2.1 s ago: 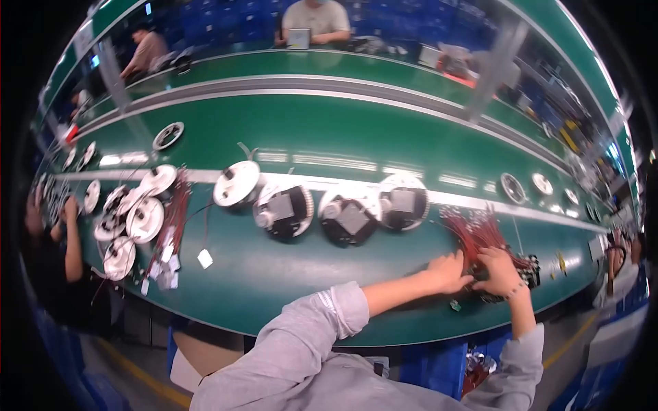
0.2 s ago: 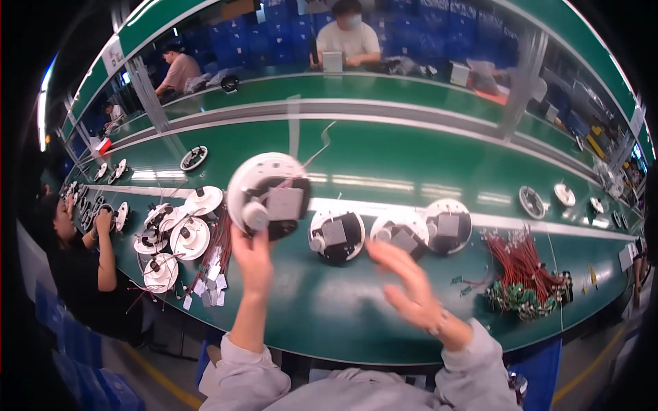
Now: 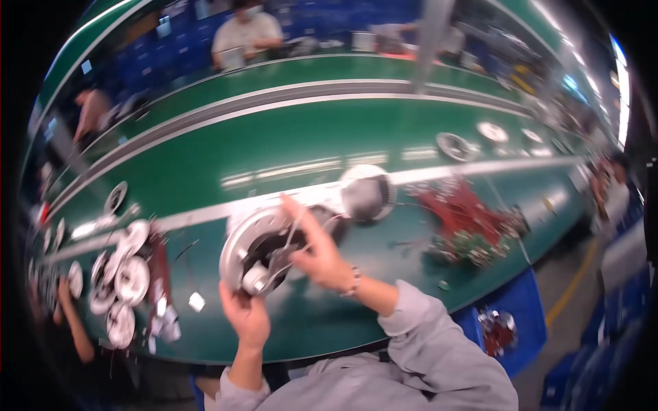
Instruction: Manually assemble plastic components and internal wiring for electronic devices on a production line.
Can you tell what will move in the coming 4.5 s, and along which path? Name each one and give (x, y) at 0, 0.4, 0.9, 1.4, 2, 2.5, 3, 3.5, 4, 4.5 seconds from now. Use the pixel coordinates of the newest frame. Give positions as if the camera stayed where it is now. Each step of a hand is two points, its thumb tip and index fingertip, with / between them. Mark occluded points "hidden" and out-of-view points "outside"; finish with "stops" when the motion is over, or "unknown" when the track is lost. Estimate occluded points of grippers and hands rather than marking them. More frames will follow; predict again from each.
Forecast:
round white and black motor assembly: (261, 250) (345, 275) (350, 302) (346, 308) (347, 306) (346, 308) (350, 310) (350, 309) (351, 310) (356, 313)
left hand: (259, 287)/(239, 266) (329, 303)/(319, 286) (321, 327)/(320, 314) (335, 286)/(335, 283) (336, 284)/(335, 283) (346, 290)/(344, 285) (344, 285)/(341, 287) (339, 278)/(342, 283) (335, 278)/(341, 283) (345, 291)/(353, 284)
right hand: (293, 251)/(286, 202) (419, 199)/(381, 228) (372, 253)/(358, 255) (372, 290)/(371, 286) (366, 287)/(368, 285) (359, 278)/(356, 273) (368, 282)/(364, 277) (364, 289)/(371, 286) (366, 289)/(374, 286) (355, 293)/(369, 284)

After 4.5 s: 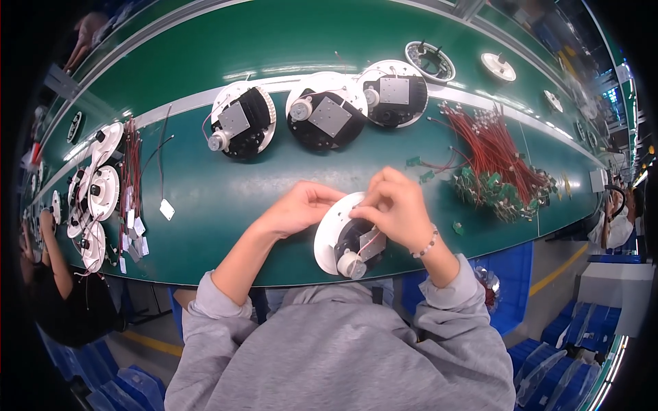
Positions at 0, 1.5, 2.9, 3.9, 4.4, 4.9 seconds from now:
round white and black motor assembly: (351, 235) (328, 235) (326, 242) (336, 246) stops
red-black wire with white pad: (162, 187) (162, 187) (162, 187) (115, 147) (245, 138) (334, 114)
red wire with green circuit board: (439, 171) hidden hidden (433, 164) (435, 139) (352, 115)
left hand: (343, 206)/(353, 199) (260, 155)/(262, 159) (267, 167)/(263, 159) (114, 150)/(112, 132) (257, 137)/(268, 119) (332, 112)/(356, 132)
right hand: (356, 213)/(375, 204) (337, 204)/(329, 196) (344, 217)/(347, 202) (443, 163)/(449, 164) (428, 157)/(432, 152) (368, 187)/(370, 167)

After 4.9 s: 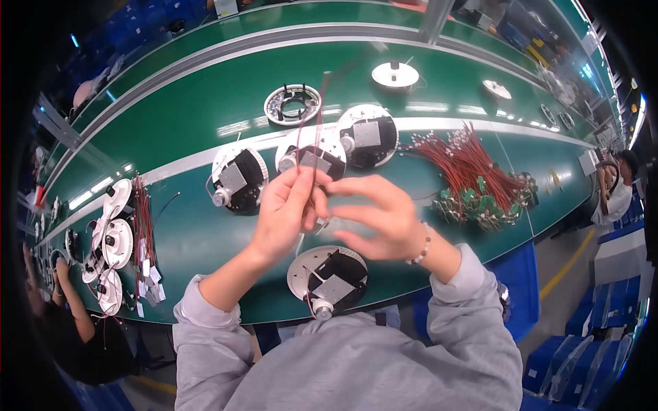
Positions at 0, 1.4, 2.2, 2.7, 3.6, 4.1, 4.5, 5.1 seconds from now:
round white and black motor assembly: (328, 279) (322, 283) (324, 256) (324, 257) (326, 256) (321, 255) (325, 259) (333, 270)
red-black wire with white pad: (306, 175) (326, 239) (334, 256) (338, 247) (328, 245) (323, 243) (319, 242) (314, 240)
red wire with green circuit board: (318, 175) (365, 270) (343, 256) (347, 246) (335, 245) (330, 242) (327, 239) (323, 236)
left hand: (307, 171)/(330, 184) (312, 259)/(329, 247) (304, 224)/(318, 238) (307, 231)/(312, 247) (314, 231)/(326, 232) (315, 230)/(329, 230) (315, 229)/(330, 232) (312, 240)/(320, 240)
right hand: (346, 228)/(344, 211) (372, 241)/(369, 237) (359, 256)/(352, 250) (368, 248)/(370, 245) (351, 250)/(352, 246) (338, 248)/(329, 242) (341, 252)/(328, 242) (332, 236)/(322, 234)

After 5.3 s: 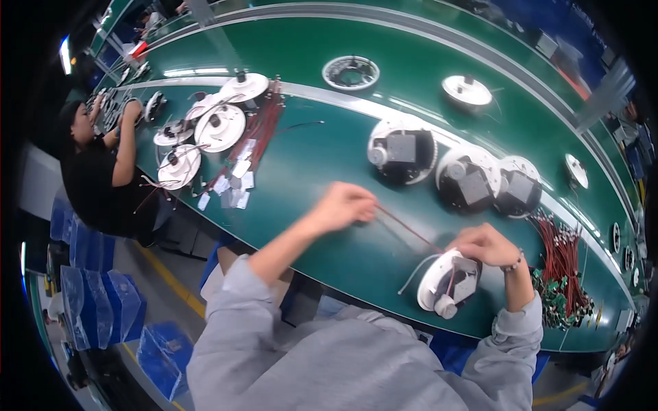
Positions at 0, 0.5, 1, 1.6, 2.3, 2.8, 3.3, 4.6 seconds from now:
round white and black motor assembly: (449, 282) (443, 276) (377, 278) (188, 91) (146, 113) stops
round white and black motor assembly: (467, 92) (467, 92) (467, 92) (467, 92) (467, 92) (467, 92) (467, 92) (400, 249)
red wire with green circuit board: (419, 235) (449, 250) hidden hidden hidden hidden hidden hidden
left hand: (375, 205)/(378, 208) (419, 228)/(435, 201) (373, 271)/(374, 263) (181, 98)/(180, 96) (357, 55)/(361, 43) outside (494, 378)/(510, 367) (409, 245)/(409, 245)
right hand: (459, 249)/(450, 249) (445, 240)/(437, 230) (439, 257)/(431, 245) (391, 308)/(389, 298) (386, 314)/(382, 302) (572, 303)/(577, 287) (519, 309)/(517, 298) (418, 300)/(431, 264)

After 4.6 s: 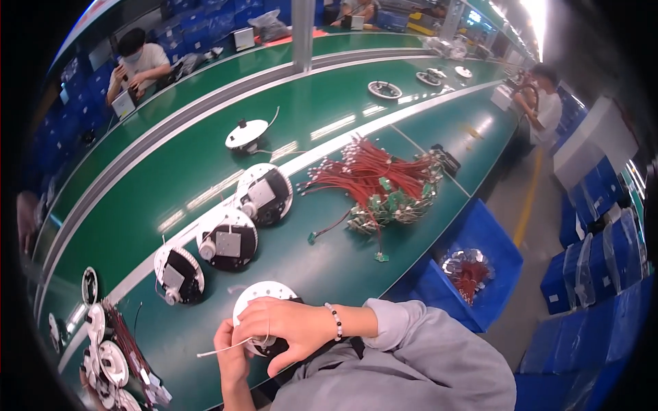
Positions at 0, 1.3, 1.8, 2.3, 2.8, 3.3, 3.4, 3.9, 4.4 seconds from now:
round white and black motor assembly: (268, 317) (249, 328) (268, 327) (269, 326) (270, 327) (269, 328) (272, 327) (278, 330) (278, 332)
left hand: (242, 327)/(246, 325) (244, 334)/(252, 330) (268, 342)/(266, 333) (264, 343)/(264, 336) (264, 344)/(265, 339) (266, 345)/(266, 338) (263, 344)/(264, 336) (273, 318)/(274, 306) (209, 324)/(212, 325)
right hand: (268, 359)/(242, 335) (250, 307)/(243, 306) (270, 302)/(269, 298) (287, 295)/(291, 293) (284, 293)/(288, 291) (281, 304)/(273, 302) (283, 304)/(273, 302) (274, 310)/(263, 298) (274, 301)/(277, 304)

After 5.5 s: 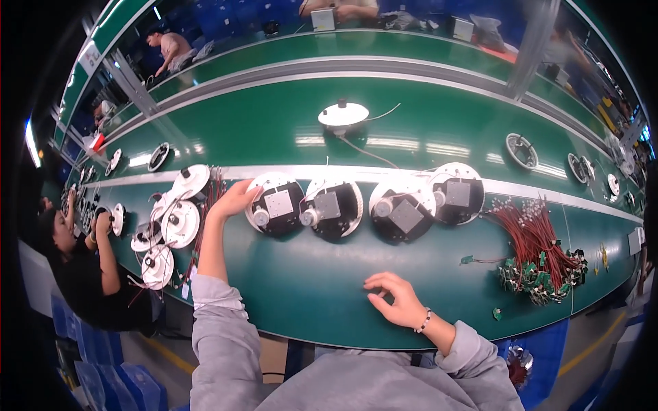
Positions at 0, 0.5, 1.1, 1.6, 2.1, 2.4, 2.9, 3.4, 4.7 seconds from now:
round white and black motor assembly: (343, 117) (342, 114) (398, 216) (399, 289) (394, 289) (393, 303) stops
left hand: (261, 191)/(265, 185) (327, 126)/(327, 117) (352, 203)/(355, 191) (382, 295)/(379, 289) (383, 316)/(383, 303) (326, 350)/(327, 346) (326, 347)/(323, 348) (306, 407)/(308, 406) (327, 347)/(326, 342)
right hand: (373, 296)/(369, 287) (371, 297)/(369, 292) (398, 285)/(430, 220) (371, 311)/(370, 286) (375, 326)/(369, 309) (384, 313)/(379, 311) (403, 294)/(397, 291) (392, 296)/(388, 298) (395, 308)/(387, 306)

